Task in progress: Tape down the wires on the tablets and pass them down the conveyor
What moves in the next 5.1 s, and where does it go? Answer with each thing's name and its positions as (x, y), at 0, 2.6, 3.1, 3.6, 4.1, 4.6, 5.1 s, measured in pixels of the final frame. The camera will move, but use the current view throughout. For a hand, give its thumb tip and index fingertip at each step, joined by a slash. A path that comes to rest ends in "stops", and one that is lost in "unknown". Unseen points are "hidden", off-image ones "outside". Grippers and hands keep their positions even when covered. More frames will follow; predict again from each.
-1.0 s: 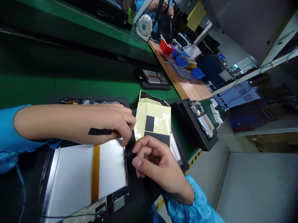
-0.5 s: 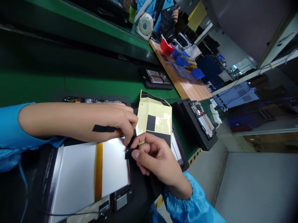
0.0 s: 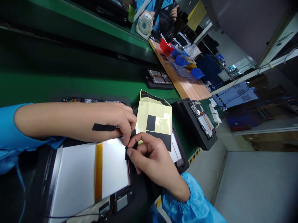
open tablet on black foam tray: (92, 156) outside (86, 23) stops
black tape strip: (104, 128) outside hidden outside (146, 174) (160, 146) (136, 153)
left hand: (125, 133)/(122, 149) (17, 143)/(42, 120) outside/(108, 188) unknown
right hand: (124, 152)/(128, 149) outside unknown

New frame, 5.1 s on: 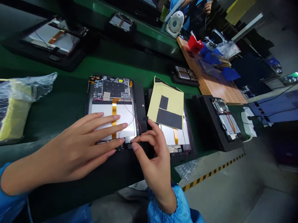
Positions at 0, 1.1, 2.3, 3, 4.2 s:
black tape strip: (148, 119) hidden (168, 126) (138, 141) (130, 143)
left hand: (104, 147)/(125, 144) (106, 146)/(126, 143) (119, 144)/(138, 141) (129, 133)/(133, 140) (134, 136)/(132, 138)
right hand: (135, 142)/(146, 120) (133, 141)/(142, 125) (157, 144)/(172, 131) (159, 167)/(144, 143) (151, 166)/(126, 145)

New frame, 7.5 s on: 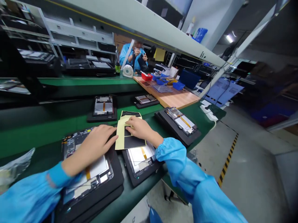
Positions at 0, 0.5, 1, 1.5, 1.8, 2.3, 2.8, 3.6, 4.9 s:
black tape strip: hidden hidden hidden hidden (129, 129) (139, 131) (127, 137) hidden (115, 148)
left hand: (116, 137)/(117, 133) (124, 130)/(122, 125) (124, 130)/(123, 125) (124, 130)/(123, 125) (124, 130)/(123, 125) (124, 130)/(123, 125) (126, 131)/(130, 131) (100, 142)/(108, 149) (102, 146)/(99, 151)
right hand: (128, 128)/(126, 126) (126, 128)/(125, 129) (126, 128)/(124, 129) (128, 129)/(127, 131) (129, 130)/(128, 131) (140, 130)/(140, 133) (123, 139)/(130, 138) (106, 144)/(114, 145) (109, 176)/(113, 146)

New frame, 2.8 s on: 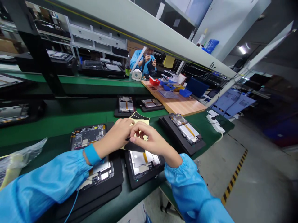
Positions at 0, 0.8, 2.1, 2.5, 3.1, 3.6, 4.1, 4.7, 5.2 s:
black tape strip: (131, 138) hidden (118, 148) (120, 144) (119, 149) (118, 147) (113, 155) (111, 152) (109, 150)
left hand: (129, 133)/(134, 133) (105, 140)/(111, 148) (105, 144)/(103, 149) (106, 147)/(102, 151) (107, 143)/(102, 146) (108, 146)/(105, 151) (107, 141)/(103, 145) (101, 139)/(101, 151) (99, 140)/(96, 147)
right hand: (127, 140)/(133, 140) (111, 143)/(118, 145) (110, 175)/(117, 145) (113, 167)/(120, 146) (108, 177)/(117, 152) (111, 169)/(119, 147) (108, 174)/(113, 154) (101, 178)/(111, 152) (107, 151)/(110, 149)

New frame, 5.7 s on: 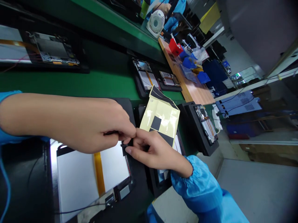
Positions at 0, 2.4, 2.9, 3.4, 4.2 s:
open tablet on black foam tray: (93, 160) (97, 22) outside stops
yellow backing sheet with black tape: (160, 119) (160, 119) (160, 119) (160, 116) (165, 130)
right hand: (126, 152)/(126, 148) (123, 11)/(120, 20) (114, 10)/(116, 15) (158, 150)/(149, 118) (155, 134)/(152, 132)

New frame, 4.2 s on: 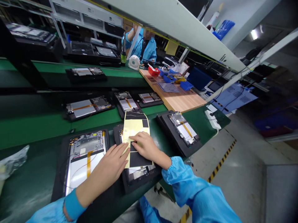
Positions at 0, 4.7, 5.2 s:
open tablet on black foam tray: (86, 164) (113, 124) (153, 114)
open tablet on black foam tray: hidden (81, 177) (73, 175)
yellow backing sheet with black tape: (137, 139) (138, 165) (138, 165)
left hand: (124, 158)/(130, 150) (58, 214)/(51, 194) unknown
right hand: (131, 144)/(128, 142) (133, 134)/(143, 114) (171, 140)/(179, 120)

